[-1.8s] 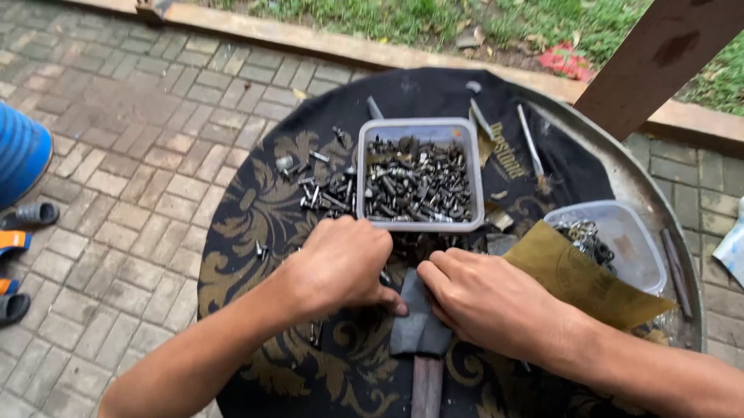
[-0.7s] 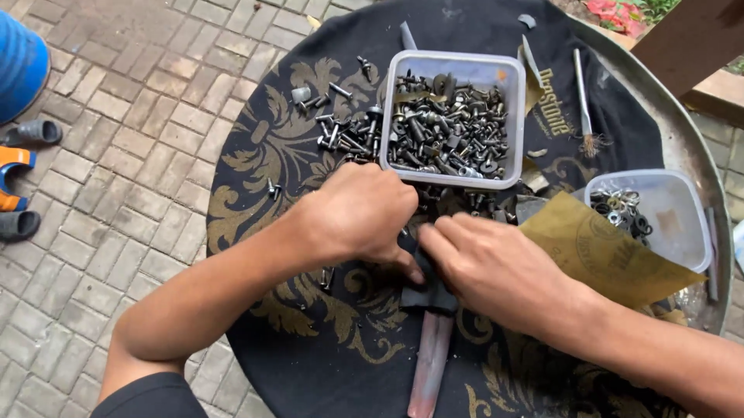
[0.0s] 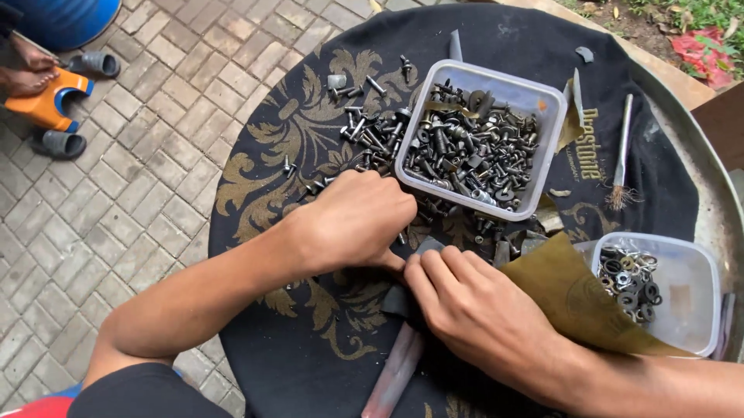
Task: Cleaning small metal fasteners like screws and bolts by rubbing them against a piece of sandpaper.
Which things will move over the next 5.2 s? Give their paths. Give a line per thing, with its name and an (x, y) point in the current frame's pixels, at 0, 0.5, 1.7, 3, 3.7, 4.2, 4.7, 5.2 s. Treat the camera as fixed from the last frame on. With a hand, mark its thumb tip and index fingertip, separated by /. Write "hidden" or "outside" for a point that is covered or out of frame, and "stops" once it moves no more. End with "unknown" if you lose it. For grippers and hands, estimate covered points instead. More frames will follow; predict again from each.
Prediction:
left hand: (405, 266)/(383, 225) (411, 277)/(381, 231) (405, 275)/(375, 235) (412, 274)/(391, 238) (417, 260)/(398, 228) (416, 280)/(403, 230) (403, 285)/(412, 236) (397, 297)/(384, 227)
right hand: (421, 286)/(424, 276) (423, 282)/(426, 277) (439, 282)/(438, 285) (438, 283)/(442, 290) (444, 283)/(442, 284) (449, 286)/(448, 297) (431, 292)/(441, 297) (448, 277)/(440, 278)

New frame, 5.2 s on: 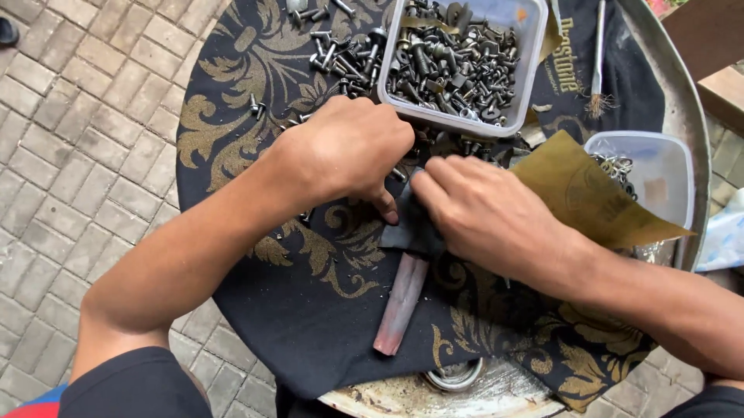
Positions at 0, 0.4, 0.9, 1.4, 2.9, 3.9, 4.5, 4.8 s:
left hand: (395, 228)/(372, 159) (394, 221)/(365, 154) (388, 237)/(368, 162) (385, 239)/(374, 157) (382, 205)/(366, 171) (378, 215)/(356, 180) (374, 200)/(358, 187) (378, 203)/(358, 183)
right hand: (444, 200)/(437, 201) (433, 203)/(422, 199) (409, 224)/(411, 218) (435, 223)/(417, 211) (435, 238)/(420, 229) (434, 218)/(428, 209) (439, 213)/(423, 208) (442, 213)/(426, 208)

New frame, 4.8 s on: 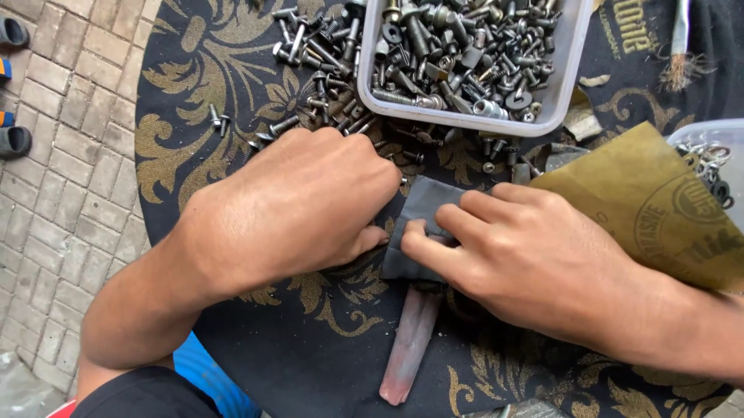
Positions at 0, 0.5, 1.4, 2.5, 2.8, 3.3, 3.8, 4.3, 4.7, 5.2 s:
small dark screw: (442, 239) (432, 237) (414, 233) hidden hidden hidden hidden hidden hidden hidden
thin silver screw: (396, 181) (396, 181) (396, 181) (396, 186) (395, 187) (392, 180) (384, 197) (378, 195) (385, 176) (384, 181)
left hand: (373, 228)/(345, 207) (374, 232)/(353, 196) (375, 235)/(355, 180) (376, 246)/(358, 186) (372, 197)/(354, 198) (375, 209)/(393, 170) (381, 210)/(363, 184) (377, 211)/(357, 188) (378, 195)/(391, 181) (374, 200)/(397, 197)
right hand: (452, 240)/(431, 237) (434, 239)/(447, 241) (426, 228)/(452, 236) (423, 223)/(439, 212) (432, 211)/(442, 209) (438, 245)/(413, 229) (447, 240)/(416, 220) (448, 228)/(427, 209) (440, 214)/(459, 214) (461, 206)/(450, 198)

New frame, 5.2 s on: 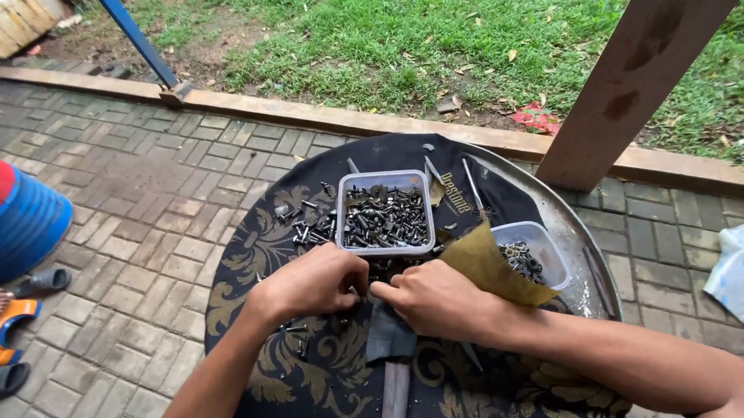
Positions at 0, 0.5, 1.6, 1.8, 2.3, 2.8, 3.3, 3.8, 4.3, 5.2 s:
thin silver screw: (353, 290) (369, 292) hidden hidden hidden hidden hidden hidden (364, 286) (363, 270)
left hand: (349, 300)/(362, 296) (363, 297)/(373, 299) (355, 294)/(364, 296) (369, 290)/(375, 292) (369, 300)/(375, 296) (363, 293)/(367, 294) (360, 285)/(369, 283) (362, 288)/(373, 285) (360, 286)/(369, 282) (365, 276)/(362, 267)
right hand: (400, 300)/(392, 295) (386, 320)/(394, 321) (411, 314)/(398, 307) (393, 303)/(384, 293) (401, 307)/(400, 304) (400, 309)/(391, 300) (397, 329)/(385, 314) (396, 303)/(390, 304) (397, 298)/(375, 286) (396, 315)/(385, 309)

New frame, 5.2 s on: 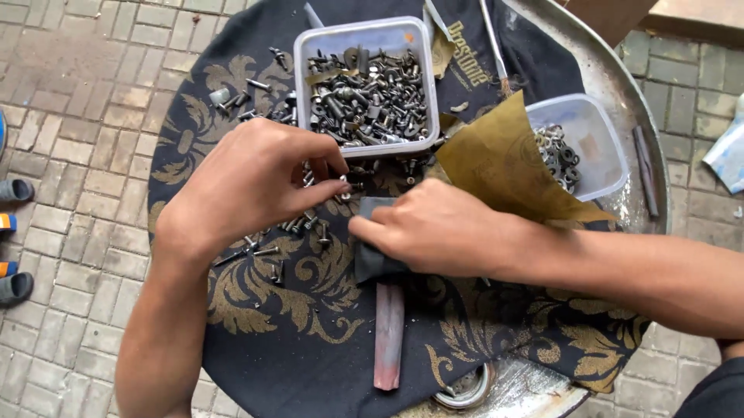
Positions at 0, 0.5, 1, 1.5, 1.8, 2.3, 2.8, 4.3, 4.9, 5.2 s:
left hand: (347, 191)/(343, 178) (294, 180)/(300, 174) (311, 188)/(296, 180) (293, 193)/(293, 187) (307, 180)/(294, 171) (296, 165)/(290, 161) (291, 169)/(295, 168) (330, 203)/(326, 191) (331, 211)/(331, 197) (322, 213)/(328, 202)
right hand: (390, 231)/(377, 227) (374, 229)/(372, 230) (390, 221)/(391, 225) (378, 232)/(392, 225) (381, 230)/(399, 229) (389, 231)/(400, 227) (403, 230)/(395, 225) (388, 236)/(388, 226) (375, 245)/(379, 224) (372, 225)/(366, 200)

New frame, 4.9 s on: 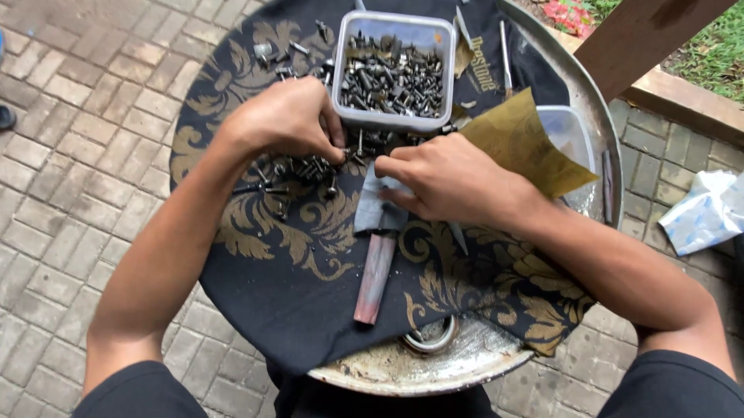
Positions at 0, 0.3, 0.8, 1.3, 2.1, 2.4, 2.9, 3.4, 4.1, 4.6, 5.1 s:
short silver bolt: (349, 156) (352, 150) (387, 134) (418, 123) (429, 131) (430, 129) (426, 130) (428, 120) (425, 116) (417, 120) (423, 118)
left hand: (341, 164)/(343, 153) (339, 155)/(345, 149) (379, 144)/(389, 128) (407, 131)/(412, 109) (420, 135)/(423, 113) (422, 132)/(421, 113) (420, 133)/(419, 109) (420, 131)/(423, 104) (420, 124)/(421, 94) (420, 129)/(413, 102) (417, 118)/(414, 104)
right hand: (378, 193)/(384, 176) (383, 167)/(383, 145) (397, 132)/(380, 125) (427, 121)/(414, 130) (447, 138)/(427, 134) (440, 135)/(431, 124) (442, 131)/(431, 124) (440, 122)/(419, 129) (435, 127)/(435, 110) (425, 129)/(422, 112) (436, 125)/(438, 109)

